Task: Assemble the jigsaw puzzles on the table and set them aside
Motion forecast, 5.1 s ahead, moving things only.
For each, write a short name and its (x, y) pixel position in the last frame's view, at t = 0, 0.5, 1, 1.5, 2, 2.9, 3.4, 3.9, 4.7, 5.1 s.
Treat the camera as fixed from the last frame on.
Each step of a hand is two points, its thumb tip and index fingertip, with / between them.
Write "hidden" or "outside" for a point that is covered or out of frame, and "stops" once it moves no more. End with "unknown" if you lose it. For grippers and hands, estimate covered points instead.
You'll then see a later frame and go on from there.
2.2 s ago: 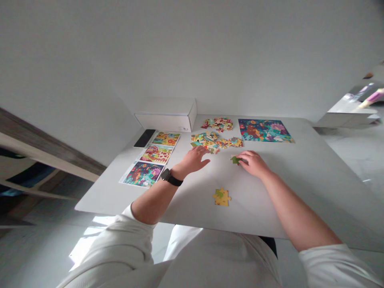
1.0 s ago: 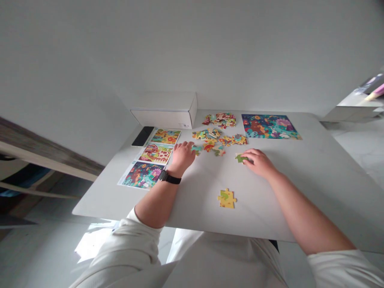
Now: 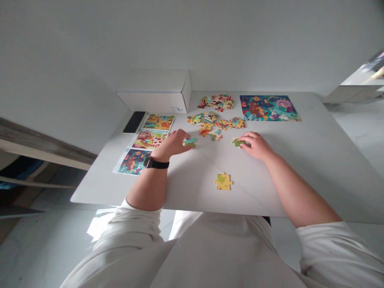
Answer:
yellow puzzle piece with green patch: (224, 182) (224, 182) (224, 182) (224, 182) (224, 182) (224, 182) (224, 182) (228, 181) (230, 177) (231, 176)
green and yellow puzzle piece: hidden hidden hidden hidden (226, 129) (219, 146) (216, 145) (213, 164) (218, 175) (219, 175)
left hand: (190, 147)/(190, 137) (191, 142)/(193, 133) (192, 132)/(194, 129) (192, 126)/(195, 119) (222, 158)/(229, 140) (216, 152)/(220, 144) (214, 151)/(216, 143) (211, 171)/(214, 165) (214, 182)/(218, 177) (214, 183)/(219, 177)
right hand: (241, 144)/(236, 142) (241, 144)/(237, 141) (242, 143)/(238, 141) (244, 141)/(239, 138) (224, 137)/(225, 134) (220, 149)/(221, 148) (225, 165)/(226, 162) (228, 185)/(221, 178) (229, 182)/(224, 178) (230, 181)/(225, 179)

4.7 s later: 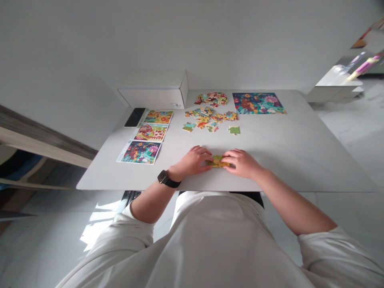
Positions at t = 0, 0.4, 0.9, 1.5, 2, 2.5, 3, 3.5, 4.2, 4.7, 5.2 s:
turquoise and green puzzle piece: (189, 126) (189, 126) (189, 126) (189, 127) (193, 148) (193, 151) (199, 157) (202, 162) stops
left hand: (211, 167)/(214, 162) (212, 168)/(215, 162) (210, 158)/(213, 156) (186, 131)/(191, 129) (193, 154)/(195, 149) (193, 156)/(195, 148) (198, 160)/(200, 157) (202, 167)/(204, 162) (203, 167)/(205, 162) (205, 165)/(207, 159) (194, 131)/(196, 124)
right hand: (225, 167)/(220, 164) (226, 166)/(221, 164) (222, 166)/(219, 166) (228, 155)/(226, 158) (230, 155)/(228, 158) (230, 155)/(228, 159) (230, 156)/(228, 160) (229, 156)/(228, 161) (226, 162)/(225, 166) (228, 157)/(226, 160) (237, 124)/(233, 123)

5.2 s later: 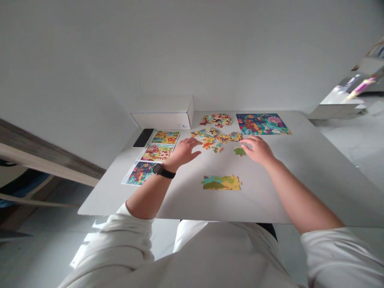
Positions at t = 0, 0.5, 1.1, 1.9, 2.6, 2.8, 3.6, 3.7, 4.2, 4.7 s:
orange and red puzzle piece: (207, 146) (207, 145) (203, 145) (196, 145) (192, 143) stops
teal, green and pink puzzle piece: (218, 149) (218, 149) (218, 149) (218, 149) (218, 149) (217, 148) (210, 147) stops
left hand: (200, 152)/(203, 145) (201, 152)/(207, 147) (201, 153)/(205, 148) (196, 149)/(198, 145) (208, 156)/(212, 148) (214, 163)/(219, 153) (205, 153)/(208, 148) (205, 153)/(208, 149) (205, 154)/(208, 151) (197, 151)/(199, 150)
right hand: (243, 145)/(239, 144) (241, 152)/(236, 152) (241, 154)/(235, 150) (240, 155)/(235, 152) (245, 157)/(234, 151) (245, 157)/(234, 151) (249, 153)/(240, 146) (248, 154)/(239, 147) stops

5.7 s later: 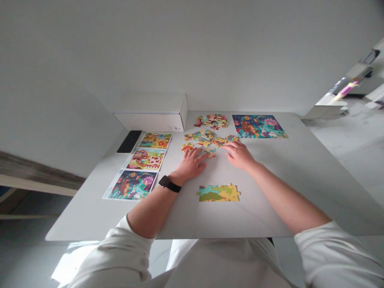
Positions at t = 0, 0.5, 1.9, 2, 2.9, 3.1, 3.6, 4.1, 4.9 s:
teal, green and pink puzzle piece: (209, 154) (209, 154) (209, 154) (209, 154) (209, 154) (209, 154) (212, 154) (202, 154) (200, 152)
light blue and green puzzle piece: hidden hidden (207, 145) (207, 145) (230, 128) (235, 134) (236, 141) (224, 154) (222, 157)
left hand: (204, 164)/(208, 155) (200, 155)/(201, 146) (196, 161)/(207, 157) (196, 162)/(207, 157) (199, 160)/(207, 157) (201, 161)/(209, 158) (204, 163)/(207, 158) (196, 157)/(198, 157) (219, 166)/(223, 161)
right hand: (227, 153)/(220, 148) (211, 145)/(203, 139) (207, 147)/(205, 144) (206, 148)/(205, 144) (228, 124)/(230, 123) (235, 131)/(236, 128) (234, 139)/(235, 134) (228, 144)/(227, 141) (236, 158)/(232, 153)

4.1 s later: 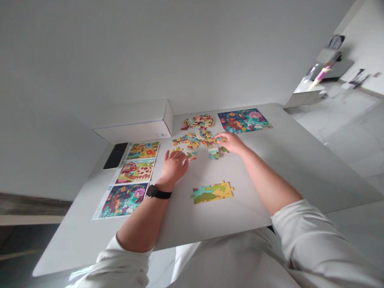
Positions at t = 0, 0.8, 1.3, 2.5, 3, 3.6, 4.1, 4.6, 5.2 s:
orange and red puzzle piece: (176, 153) (176, 153) (176, 153) (176, 153) (176, 153) (168, 157) (164, 160) stops
yellow patterned puzzle piece: hidden (177, 142) (177, 142) (177, 142) (177, 142) (176, 144) (167, 149) stops
left hand: (186, 161)/(189, 160) (210, 165)/(214, 160) (210, 166)/(214, 160) (211, 165)/(215, 158) (197, 157)/(196, 148) (189, 152)/(185, 145) (189, 150)/(183, 145) (194, 153)/(194, 148) (193, 155)/(197, 150)
right hand: (217, 142)/(215, 140) (226, 155)/(222, 150) (224, 154)/(219, 152) (221, 158)/(217, 155) (224, 154)/(219, 151) (224, 153)/(218, 150) (209, 142)/(203, 138) (208, 142)/(206, 138) (204, 139)/(204, 135)

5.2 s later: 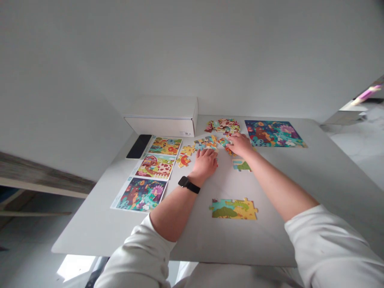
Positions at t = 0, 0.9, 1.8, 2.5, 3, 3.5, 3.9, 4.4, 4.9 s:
turquoise, green and red puzzle piece: (230, 147) (237, 157) (232, 181) (225, 185) (205, 204) (205, 203) (206, 204) (206, 204) (209, 203)
left hand: (215, 160)/(219, 156) (221, 154)/(223, 151) (229, 184)/(224, 172) (226, 183)/(221, 172) (200, 202)/(201, 198) (203, 199)/(204, 196) (208, 208)/(214, 199) (208, 209)/(213, 200) (215, 208)/(217, 198)
right hand: (227, 145)/(227, 141) (234, 156)/(234, 146) (241, 178)/(239, 176) (236, 181)/(235, 179) (238, 182)/(237, 177) (238, 181)/(237, 178) (242, 182)/(240, 180) (241, 185)/(242, 185) (249, 203)/(252, 197)

